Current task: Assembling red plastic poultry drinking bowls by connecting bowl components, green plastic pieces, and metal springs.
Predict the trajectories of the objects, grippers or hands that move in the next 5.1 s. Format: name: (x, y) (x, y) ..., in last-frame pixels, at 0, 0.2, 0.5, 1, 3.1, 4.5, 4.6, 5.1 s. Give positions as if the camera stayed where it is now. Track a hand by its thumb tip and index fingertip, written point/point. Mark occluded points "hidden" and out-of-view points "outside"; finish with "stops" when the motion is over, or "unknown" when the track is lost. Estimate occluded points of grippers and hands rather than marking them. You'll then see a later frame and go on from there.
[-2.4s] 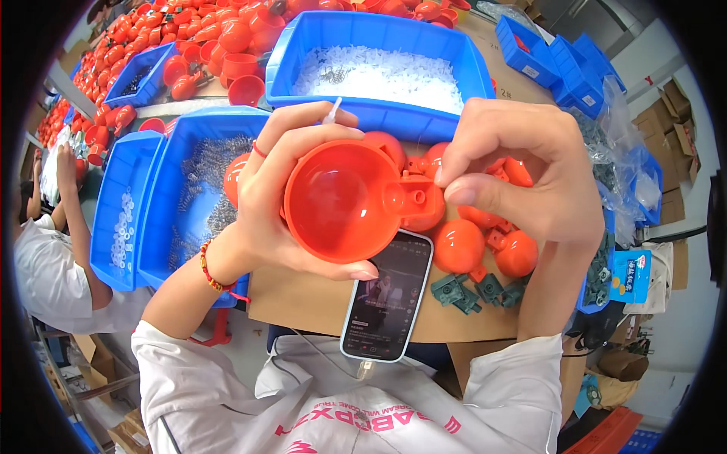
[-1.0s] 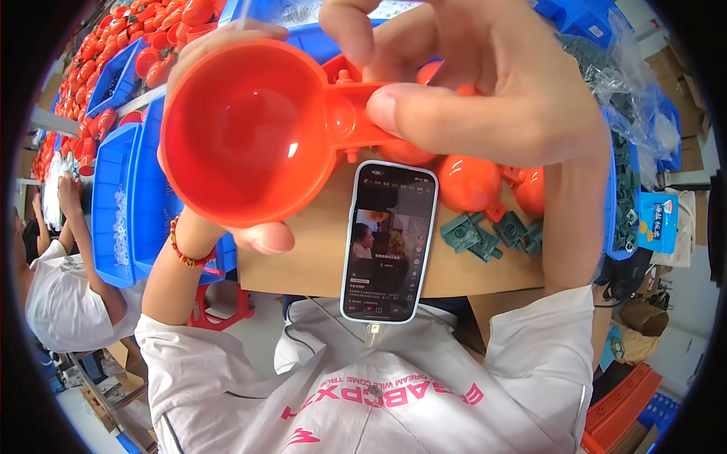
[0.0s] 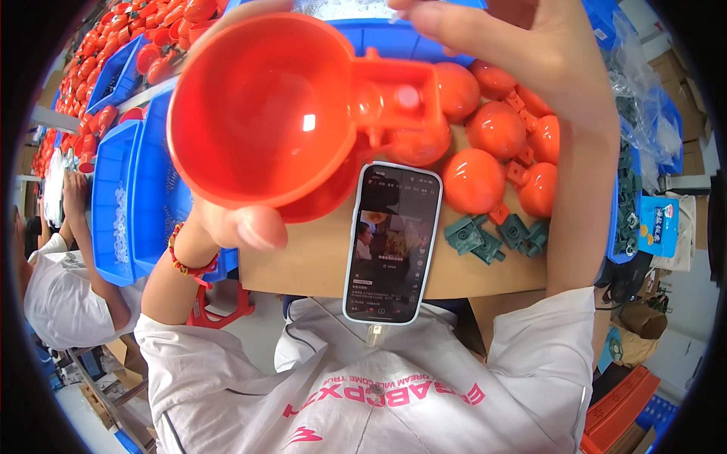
red plastic bowl: (266, 110) (228, 93) (232, 120) (241, 138) hidden hidden hidden (140, 38)
red plastic bowl: (324, 195) (319, 156) (330, 179) (330, 209) (82, 88) (85, 87) (98, 75) (143, 88)
small white plastic pin: (407, 98) (360, 23) (369, 53) (390, 85) hidden hidden hidden hidden
left hand: (323, 257)/(306, 88) (299, 234)/(268, 66) (316, 224)/(288, 71) (280, 171)/(252, 48) unknown
right hand: (436, 7)/outside (468, 36)/(447, 17) (442, 129)/(418, 96) (411, 119)/(382, 90) (204, 199)/(195, 190) (198, 14)/(203, 13) outside outside

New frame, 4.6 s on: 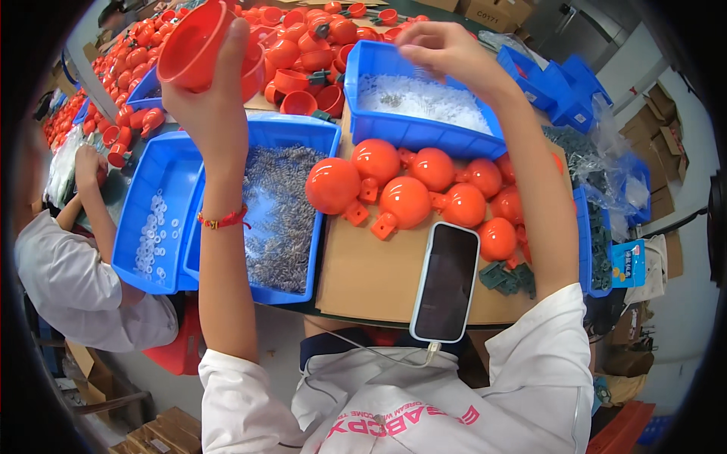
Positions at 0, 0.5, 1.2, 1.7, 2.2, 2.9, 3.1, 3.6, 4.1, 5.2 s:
red plastic bowl: (194, 45) (330, 71) (349, 83) (361, 92) (366, 95) (361, 114) (368, 121) (360, 110) (356, 123) (425, 176)
red plastic bowl: (252, 68) (319, 112) (337, 123) (349, 131) (383, 150) (396, 169) (403, 175) (385, 164) (392, 169) (457, 220)
metal coil spring: hidden hidden (453, 130) (417, 81) (426, 76) (427, 92) (433, 104) (427, 100) (421, 97) (487, 171)
metal coil spring: hidden hidden hidden hidden hidden (450, 139) (434, 150) (447, 152) (421, 152) (467, 221)
left hand: (237, 30)/(207, 26) (376, 98)/(347, 56) unknown
right hand: (400, 56)/(396, 56) (481, 76)/(483, 80) (464, 130)/(450, 117) (450, 86)/(440, 74) (440, 90)/(439, 79) (454, 148)/(444, 133) (444, 153)/(434, 138) (451, 151)/(437, 130) (463, 144)/(452, 131) (528, 287)/(542, 265)

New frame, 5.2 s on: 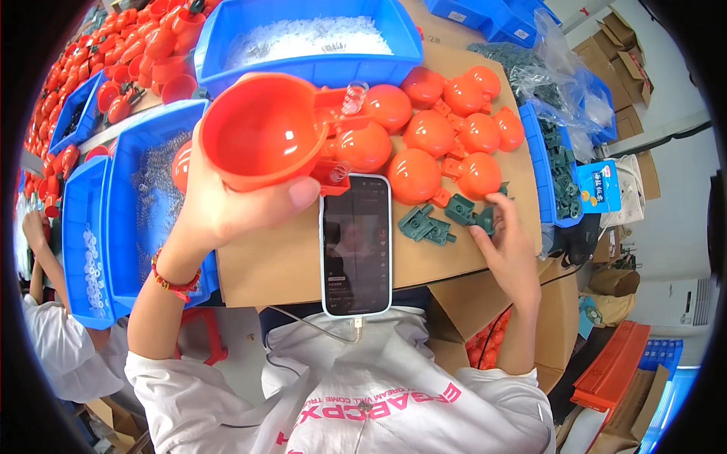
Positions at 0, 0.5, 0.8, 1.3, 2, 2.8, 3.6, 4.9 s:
red plastic bowl: (262, 131) (321, 166) (342, 175) (325, 153) (294, 137) (274, 115) (281, 118) (280, 133)
red plastic bowl: (324, 176) hidden hidden hidden hidden (290, 209) (290, 213) (296, 242)
green plastic connector: (482, 218) (419, 236) (413, 227) (403, 210) (384, 182) (365, 187) (369, 213) (377, 233)
metal coil spring: (354, 98) (410, 149) (406, 169) (395, 139) (384, 104) hidden hidden hidden
left hand: (314, 188)/(295, 97) (359, 255)/(348, 128) (370, 259)/(366, 145) (357, 235)/(344, 115) (322, 225)/(314, 99) (306, 159)/(329, 96) (309, 143)/(336, 125) (315, 172)/(344, 128)
right hand: (478, 228)/(491, 200) (413, 263)/(423, 207) (393, 260)/(397, 205) (375, 233)/(373, 178) (360, 209)/(349, 153) (343, 210)/(331, 159) (342, 219)/(328, 183) (344, 242)/(330, 202)

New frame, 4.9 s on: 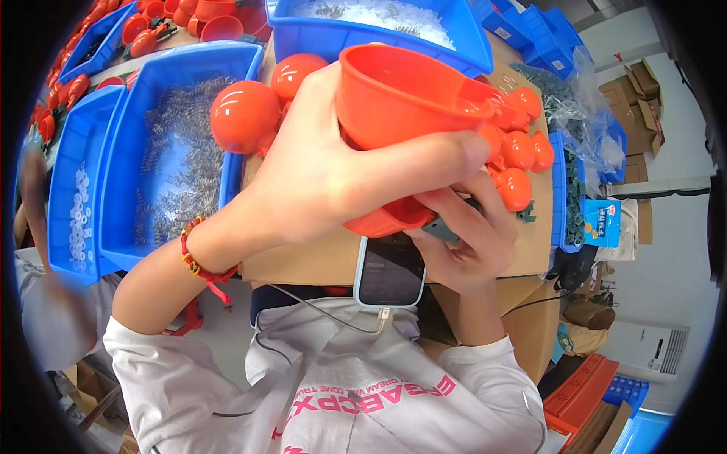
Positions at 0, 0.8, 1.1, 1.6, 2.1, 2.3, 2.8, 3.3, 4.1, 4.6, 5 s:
red plastic bowl: (403, 96) (411, 138) (406, 128) (409, 142) (418, 208) (416, 209) (414, 167) (380, 95) outside hidden hidden
red plastic bowl: (390, 218) (372, 234) (378, 224) (372, 238) hidden hidden hidden (352, 199) (259, 42) hidden hidden
green plastic connector: (445, 225) (455, 209) (445, 206) (437, 234) (477, 224) (472, 217) (456, 199) (440, 180) (323, 9) hidden hidden
green plastic connector: hidden (491, 220) (499, 235) (496, 238) (505, 237) (492, 236) (493, 189) (498, 130) outside hidden hidden
metal coil spring: hidden (483, 163) (477, 150) (479, 174) (472, 248) (473, 246) (471, 198) hidden hidden hidden hidden
left hand: (463, 150)/(456, 115) (451, 217)/(427, 112) (453, 208)/(419, 92) (446, 231)/(431, 128) (425, 295)/(448, 203) (418, 297)/(442, 212) (409, 257)/(447, 154) (369, 161)/(358, 61) outside unknown
right hand: (399, 227)/(412, 184) (494, 235)/(502, 214) (511, 223)/(502, 217) (490, 248)/(504, 233) (494, 267)/(513, 218) (479, 269)/(500, 221) (481, 214)/(485, 161) (461, 144)/(461, 70) (521, 10)/outside (579, 28)/(573, 2) (577, 32)/(563, 12)

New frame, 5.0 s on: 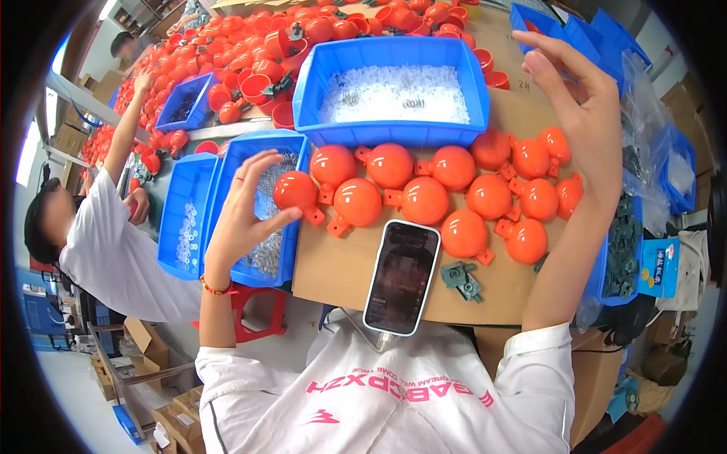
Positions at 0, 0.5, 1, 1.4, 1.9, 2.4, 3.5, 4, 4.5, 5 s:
red plastic bowl: (295, 193) (356, 205) (323, 163) (356, 187) (335, 191) (323, 186) (332, 193) (333, 193) stops
red plastic bowl: (358, 202) (353, 194) (347, 185) (338, 155) (364, 159) (333, 151) (347, 158) (348, 157) (348, 158) (353, 162)
left hand: (297, 209)/(281, 156) (351, 233)/(367, 184) (342, 193)/(351, 140) (326, 132)/(368, 130) (374, 197)/(341, 106) (373, 180)/(317, 104) (377, 188)/(337, 114) (377, 189)/(340, 114) (378, 189)/(341, 116) (384, 196)/(349, 122)
right hand: (534, 59)/(520, 39) (535, 59)/(523, 38) (467, 121)/(451, 76) (344, 174)/(331, 148) (351, 118)/(359, 93) (407, 80)/(413, 81) (412, 104)/(425, 114) (427, 118)/(426, 112) (417, 131)/(424, 120) (435, 115)/(431, 111)

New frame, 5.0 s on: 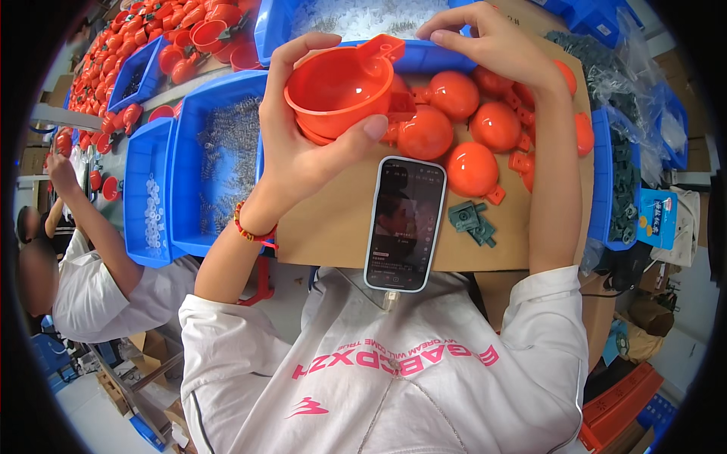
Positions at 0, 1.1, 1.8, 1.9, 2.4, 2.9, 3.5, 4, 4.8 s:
red plastic bowl: (320, 134) (321, 140) (303, 140) (300, 140) (301, 143) (305, 146) (306, 147) (397, 95) hidden
red plastic bowl: (338, 87) (363, 100) (342, 93) (338, 91) (339, 95) (344, 98) (345, 98) (332, 95) hidden
left hand: (384, 125)/(331, 38) (398, 156)/(372, 51) (378, 153)/(355, 39) (376, 151)/(351, 39) (376, 154)/(350, 38) (378, 159)/(353, 40) (380, 160)/(356, 43) (386, 137)/(339, 33) unknown
right hand: (433, 37)/(425, 34) (416, 15)/(404, 14) (397, 31)/(396, 22) (394, 38)/(394, 29) (399, 43)/(394, 35) (400, 45)/(397, 38) (405, 56)/(400, 54) (384, 37)/(354, 22) (429, 18)/(429, 19)

